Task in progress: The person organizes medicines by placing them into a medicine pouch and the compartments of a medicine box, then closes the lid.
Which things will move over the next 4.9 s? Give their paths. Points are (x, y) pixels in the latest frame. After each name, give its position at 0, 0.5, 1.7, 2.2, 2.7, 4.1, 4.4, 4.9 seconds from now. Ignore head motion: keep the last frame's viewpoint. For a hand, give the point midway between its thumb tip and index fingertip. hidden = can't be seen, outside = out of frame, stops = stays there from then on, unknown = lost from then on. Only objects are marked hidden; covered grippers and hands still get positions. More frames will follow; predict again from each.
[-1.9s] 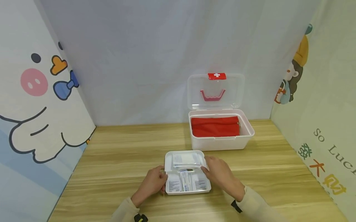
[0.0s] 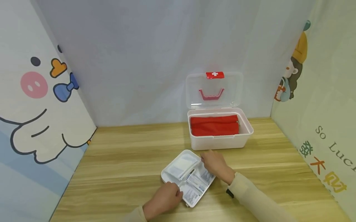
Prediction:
white compartment tray: (189, 177) (188, 179) (189, 178) (189, 179) (189, 179) (200, 154) (207, 138) (211, 119)
flat white and blue dressing packet: (180, 167) (180, 171) (177, 175) (177, 175) (177, 175) (185, 151) (193, 135) (198, 115)
left hand: (176, 192) (187, 196) (194, 189) (168, 167) (164, 169) (169, 156) (175, 140) (182, 122)
right hand: (200, 159) (195, 156) (187, 152) (198, 158) (203, 166) (218, 142) (224, 128) (226, 110)

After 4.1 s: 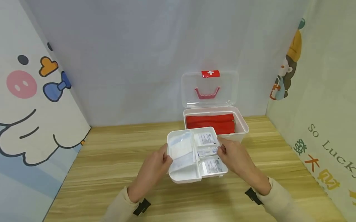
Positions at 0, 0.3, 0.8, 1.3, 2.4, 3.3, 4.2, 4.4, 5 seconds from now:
white compartment tray: (196, 154) (203, 138) (207, 118) (207, 115) (205, 118) (206, 120) stops
flat white and blue dressing packet: (181, 151) (188, 134) (194, 115) (196, 112) (195, 117) (195, 118) stops
left hand: (164, 156) (171, 140) (177, 121) (184, 116) (184, 120) (184, 121) stops
right hand: (213, 141) (220, 127) (222, 109) (220, 107) (217, 114) (218, 114) stops

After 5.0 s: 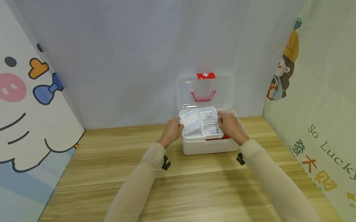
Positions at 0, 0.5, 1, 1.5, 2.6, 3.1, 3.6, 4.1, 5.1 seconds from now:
first aid box with clear lid: (212, 139) (212, 139) (212, 139) (212, 139) (212, 139) (212, 139) (212, 139) (212, 139) (213, 132)
right hand: (215, 119) (214, 122) (214, 122) (214, 122) (215, 122) (213, 121) (214, 121) (214, 122) (234, 115)

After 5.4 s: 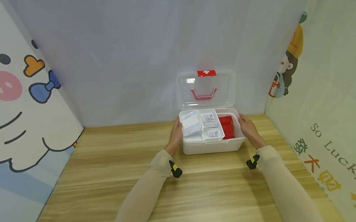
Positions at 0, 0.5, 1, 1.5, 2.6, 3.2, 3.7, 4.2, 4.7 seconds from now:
white compartment tray: (201, 125) (200, 126) (193, 129) (184, 135) (171, 149) (169, 155) stops
first aid box with clear lid: (212, 131) (211, 132) (204, 135) (195, 140) (185, 153) (184, 158) stops
flat white and blue dressing packet: (190, 123) (189, 124) (182, 127) (172, 134) (158, 148) (156, 153) stops
left hand: (177, 118) (176, 119) (169, 122) (160, 127) unknown
right hand: (234, 114) (233, 115) (228, 118) (220, 124) (211, 135) (211, 139) (211, 125) (204, 122) (206, 118)

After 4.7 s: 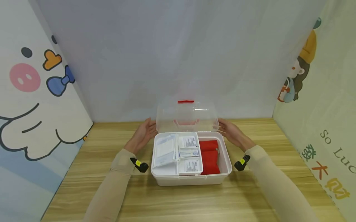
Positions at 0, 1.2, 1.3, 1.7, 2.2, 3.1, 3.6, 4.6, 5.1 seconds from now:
left hand: (153, 119) (153, 109) (154, 108) (153, 110) (155, 117) (158, 124) (157, 125) (156, 142) (157, 150)
right hand: (214, 119) (218, 110) (219, 110) (223, 113) (226, 121) (190, 136) (189, 135) (193, 152) (192, 164)

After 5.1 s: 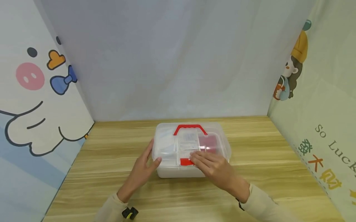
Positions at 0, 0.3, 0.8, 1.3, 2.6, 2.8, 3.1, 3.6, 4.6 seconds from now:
left hand: (156, 146) (157, 148) (158, 149) (158, 147) (161, 154) (161, 153) (160, 154) (159, 151) (159, 149)
right hand: (190, 158) (191, 162) (191, 164) (189, 169) (190, 159) (190, 159) (189, 160) (189, 159) (189, 156)

